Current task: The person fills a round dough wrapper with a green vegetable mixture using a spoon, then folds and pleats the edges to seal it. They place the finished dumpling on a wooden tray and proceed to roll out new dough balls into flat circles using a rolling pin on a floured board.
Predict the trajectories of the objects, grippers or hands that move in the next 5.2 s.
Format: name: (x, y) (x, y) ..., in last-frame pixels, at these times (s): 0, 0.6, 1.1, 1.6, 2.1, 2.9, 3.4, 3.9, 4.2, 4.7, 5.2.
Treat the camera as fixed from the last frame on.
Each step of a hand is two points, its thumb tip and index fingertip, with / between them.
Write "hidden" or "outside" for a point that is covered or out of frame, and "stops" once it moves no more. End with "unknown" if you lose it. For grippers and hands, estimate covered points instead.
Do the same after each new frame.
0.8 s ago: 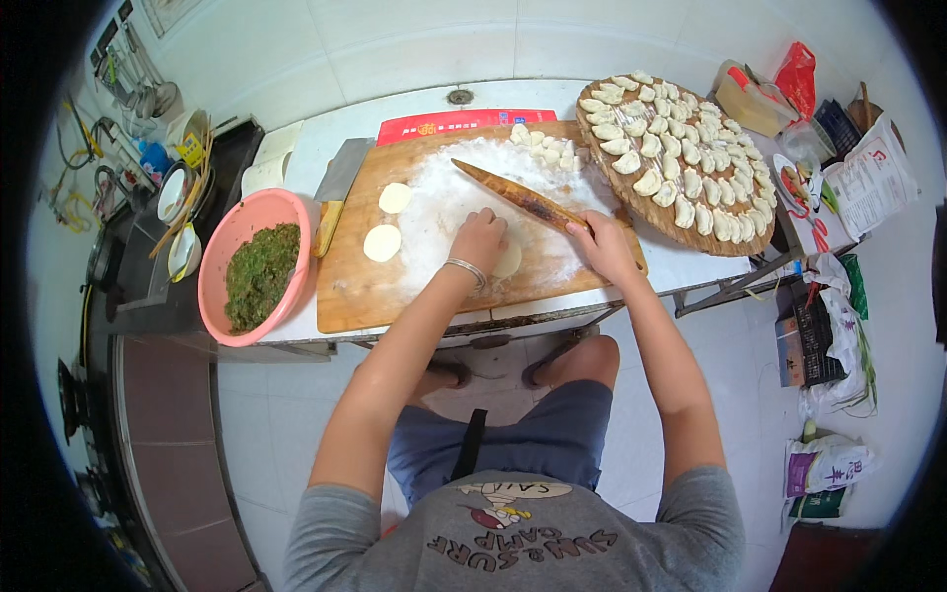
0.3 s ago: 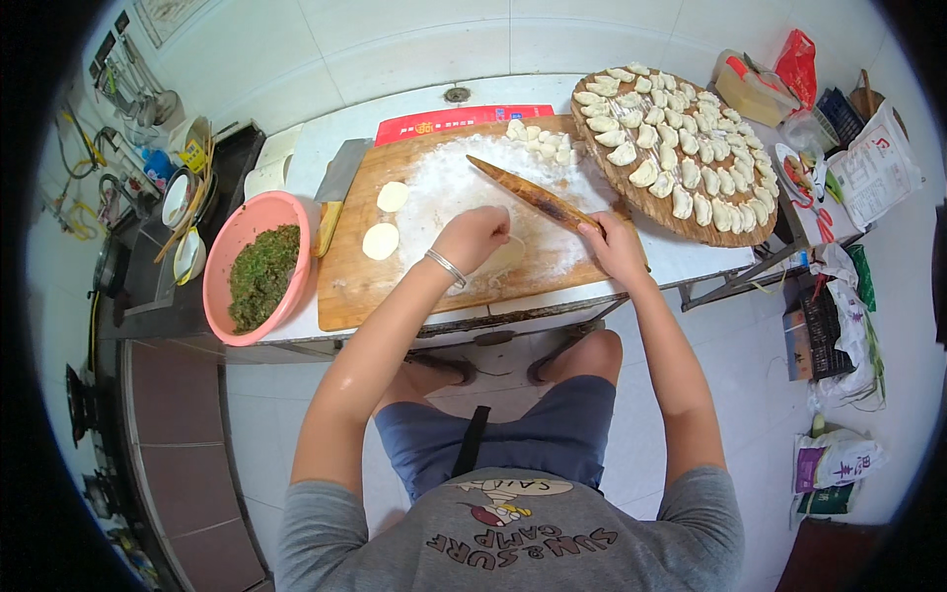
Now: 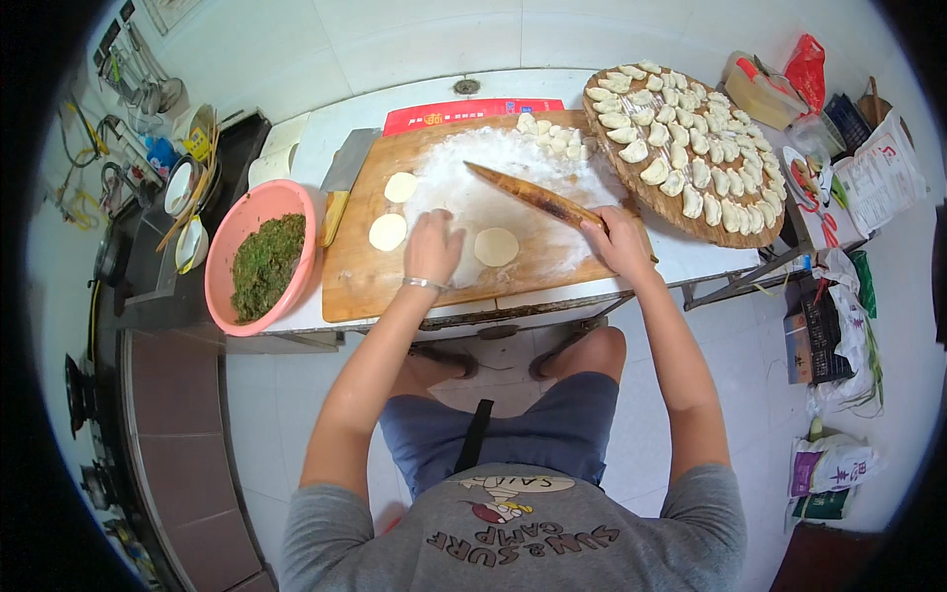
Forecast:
tapered wooden rolling pin: (553, 204) (521, 254) (548, 200) (565, 193) (566, 195) (581, 193) (597, 190) (595, 191) (592, 188) (584, 192) (583, 191)
round dough wrapper: (496, 247) (496, 247) (497, 247) (495, 246) (497, 246) (444, 173) stops
small dough piece: hidden hidden hidden hidden hidden hidden hidden (514, 201) (496, 245) (487, 251) (489, 248)
left hand: (460, 229)/(449, 219) (467, 266)/(451, 229) (516, 279)/(502, 234) (528, 283)/(527, 246) (494, 238)/(490, 221) (439, 159)/(428, 152) (548, 159)/(546, 137) (523, 213)/(519, 203) (497, 253)/(500, 240) (489, 260)/(484, 247) (490, 259)/(488, 243)
right hand: (584, 223)/(593, 215) (540, 264)/(534, 223) (563, 223)/(574, 206) (575, 215)/(589, 202) (575, 216)/(589, 202) (587, 214)/(604, 204) (598, 210)/(618, 205) (597, 210)/(615, 203) (595, 208)/(613, 200) (585, 209)/(603, 201) (586, 209)/(603, 201)

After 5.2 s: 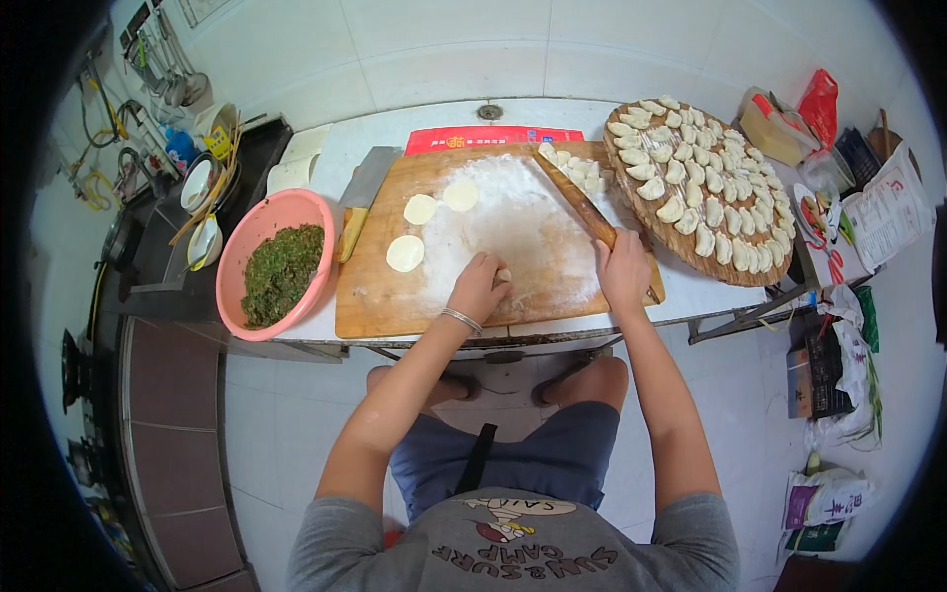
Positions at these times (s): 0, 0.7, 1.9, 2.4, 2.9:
tapered wooden rolling pin: (598, 223) (596, 227) (596, 224) (595, 226) (527, 263)
left hand: (503, 286)/(502, 270) (500, 278)/(506, 267) (505, 291)/(502, 275) (537, 266)/(517, 226) (453, 266)/(429, 220)
right hand: (600, 242)/(617, 234) (599, 244)/(616, 234) (598, 242)/(615, 234) (598, 244)/(615, 234) (550, 277)/(552, 252)

